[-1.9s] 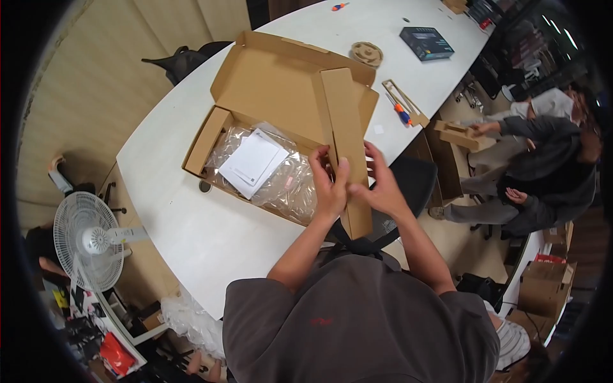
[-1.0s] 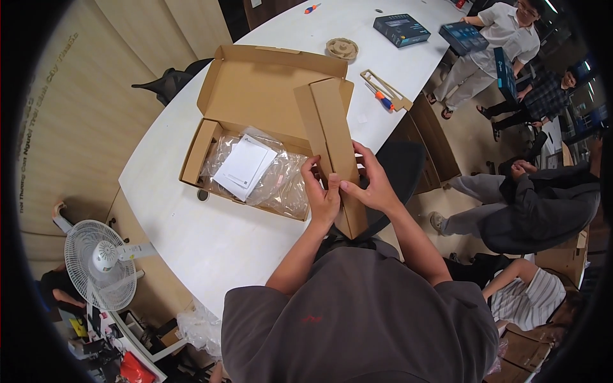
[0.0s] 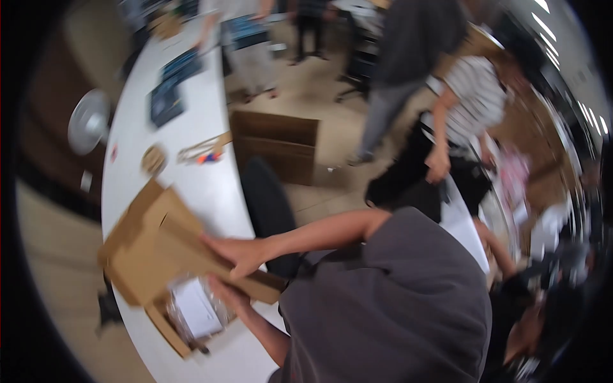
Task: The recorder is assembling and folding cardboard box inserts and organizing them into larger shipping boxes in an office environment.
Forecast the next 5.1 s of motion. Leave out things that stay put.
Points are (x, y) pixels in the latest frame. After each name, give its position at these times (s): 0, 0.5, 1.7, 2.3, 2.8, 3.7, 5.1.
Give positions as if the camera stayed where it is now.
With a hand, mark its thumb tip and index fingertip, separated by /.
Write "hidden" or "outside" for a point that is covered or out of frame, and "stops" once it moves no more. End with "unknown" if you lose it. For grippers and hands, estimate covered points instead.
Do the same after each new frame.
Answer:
long brown cardboard insert box: (213, 259) (205, 249) (208, 198) (194, 206) (197, 201) (173, 238) (173, 205)
left hand: (207, 276)/(211, 264) (182, 255)/(193, 241) (188, 215)/(179, 210) (190, 227)/(183, 219) (195, 221)/(187, 219) (164, 245)/(165, 238) (179, 224)/(178, 228)
right hand: (233, 276)/(200, 234) (250, 222)/(231, 186) (232, 189)/(232, 185) (215, 179)/(214, 174) (235, 231)/(221, 223) (270, 191)/(261, 193) (187, 214)/(137, 188)

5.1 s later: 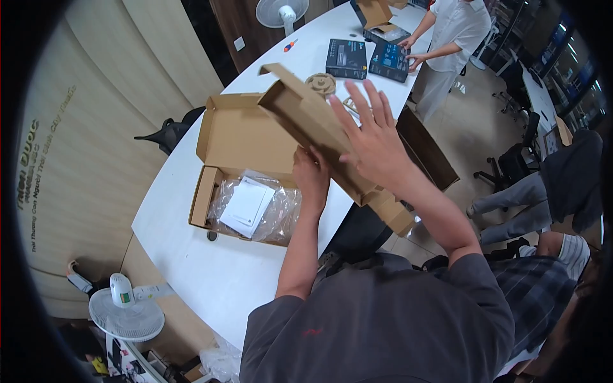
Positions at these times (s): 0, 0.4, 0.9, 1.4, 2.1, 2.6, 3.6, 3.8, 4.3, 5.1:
long brown cardboard insert box: (324, 132) (328, 123) (368, 158) (372, 169) (360, 190) (366, 179) (354, 190) (355, 193) (348, 181) (348, 189)
left hand: (314, 149)/(309, 150) (309, 138)/(303, 135) (341, 153)/(343, 130) (337, 146)/(338, 139) (348, 124)/(350, 117) (350, 129)/(341, 119) (328, 146)/(326, 133) (328, 149)/(323, 139) (310, 143)/(307, 132) (303, 153)/(311, 157)
right hand: (345, 153)/(339, 99) (363, 116)/(346, 79) (375, 86)/(377, 76) (379, 107)/(389, 102) (351, 130)/(359, 122) (365, 106)/(381, 101) (348, 123)/(352, 111) (350, 124)/(361, 112) (360, 105)/(354, 104) (358, 106)/(358, 110)

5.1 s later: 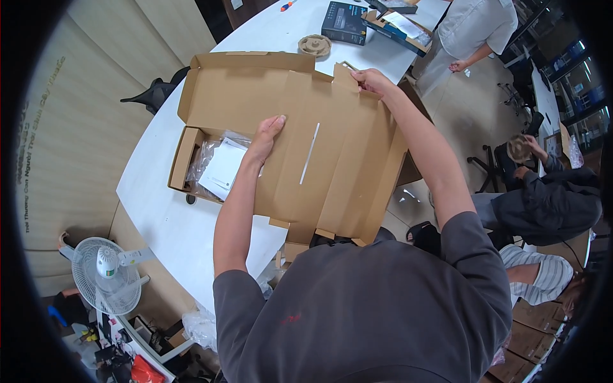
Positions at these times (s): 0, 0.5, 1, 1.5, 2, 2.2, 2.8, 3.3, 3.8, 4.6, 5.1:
long brown cardboard insert box: (330, 158) (328, 157) (327, 162) (325, 157) (323, 147) (326, 146) (325, 143) (317, 135) (274, 149) (218, 191) (221, 251)
left hand: (283, 118)/(293, 122) (278, 117)/(287, 121) (279, 119)/(288, 122) (281, 111)/(288, 116) (299, 101)/(296, 106) (296, 100)/(294, 104) (288, 97)/(290, 102) (275, 90)/(276, 97) (222, 126)/(224, 125) (186, 224)/(187, 219) (208, 270)/(210, 267)
right hand: (349, 72)/(349, 75) (349, 58)/(350, 61) (344, 113)/(338, 101) (341, 107)/(334, 88) (336, 110)/(351, 99) (336, 106)/(353, 98) (329, 98)/(335, 79) (322, 112)/(316, 82) (285, 134)/(275, 112) (305, 217)/(302, 193) (277, 230)/(271, 219)

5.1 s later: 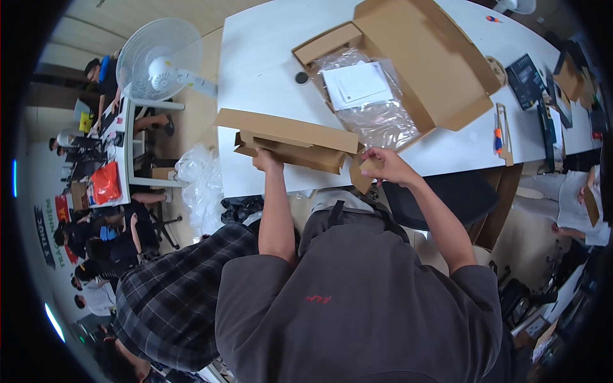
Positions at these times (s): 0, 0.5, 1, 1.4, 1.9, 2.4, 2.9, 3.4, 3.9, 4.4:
long brown cardboard insert box: (290, 142) (282, 134) (286, 131) (288, 130) (293, 127) (281, 134) stops
left hand: (257, 145)/(260, 144) (273, 154)/(245, 141) (281, 148)/(267, 134) (279, 149)/(267, 137) (282, 148)/(273, 137) (276, 156)/(261, 139) unknown
right hand: (363, 173)/(364, 159) (348, 113)/(353, 113) (307, 152)/(316, 120) (304, 160)/(302, 128) (308, 142)/(310, 121) (294, 148)/(291, 127) (291, 149)/(287, 124) (281, 157)/(278, 131) (279, 160)/(273, 124) (281, 159)/(276, 115)

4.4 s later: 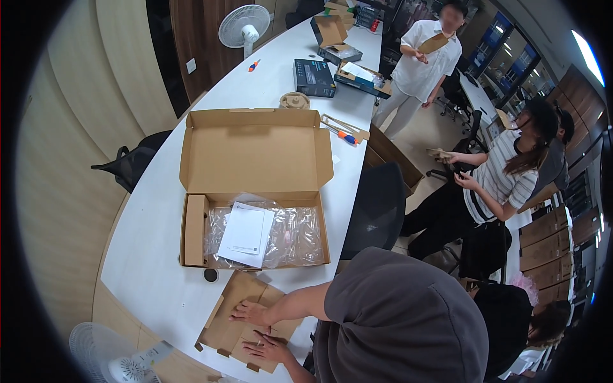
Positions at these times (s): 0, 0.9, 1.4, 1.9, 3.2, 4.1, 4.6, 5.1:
right hand: (270, 332)/(227, 316) (263, 330)/(227, 318) (264, 324)/(239, 315) (272, 309)/(253, 299) (266, 291)/(267, 289) (270, 303)/(267, 286) (266, 293)/(267, 282) (276, 291)/(277, 273)

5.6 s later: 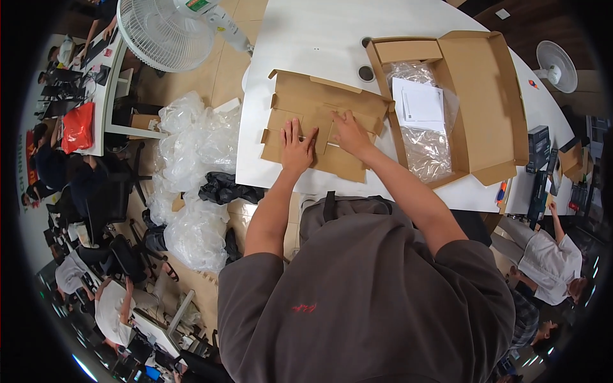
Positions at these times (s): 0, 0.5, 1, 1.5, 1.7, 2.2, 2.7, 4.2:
long brown cardboard insert box: (324, 123) (322, 124) (323, 122) (323, 121) (322, 121) (323, 112) (322, 108) (322, 103)
left hand: (312, 141)/(315, 128) (313, 142)/(315, 129) (314, 150)/(312, 132) (325, 137)/(307, 130) (325, 134)/(307, 128) (327, 130)/(306, 118) (329, 129)/(303, 114) (286, 131)/(272, 122)
right hand: (336, 136)/(335, 114) (332, 133)/(329, 113) (332, 143)/(326, 132) (334, 147)/(327, 132) (335, 151)/(333, 128) (342, 156)/(342, 139) (347, 144)/(349, 137) (350, 138)/(352, 123)

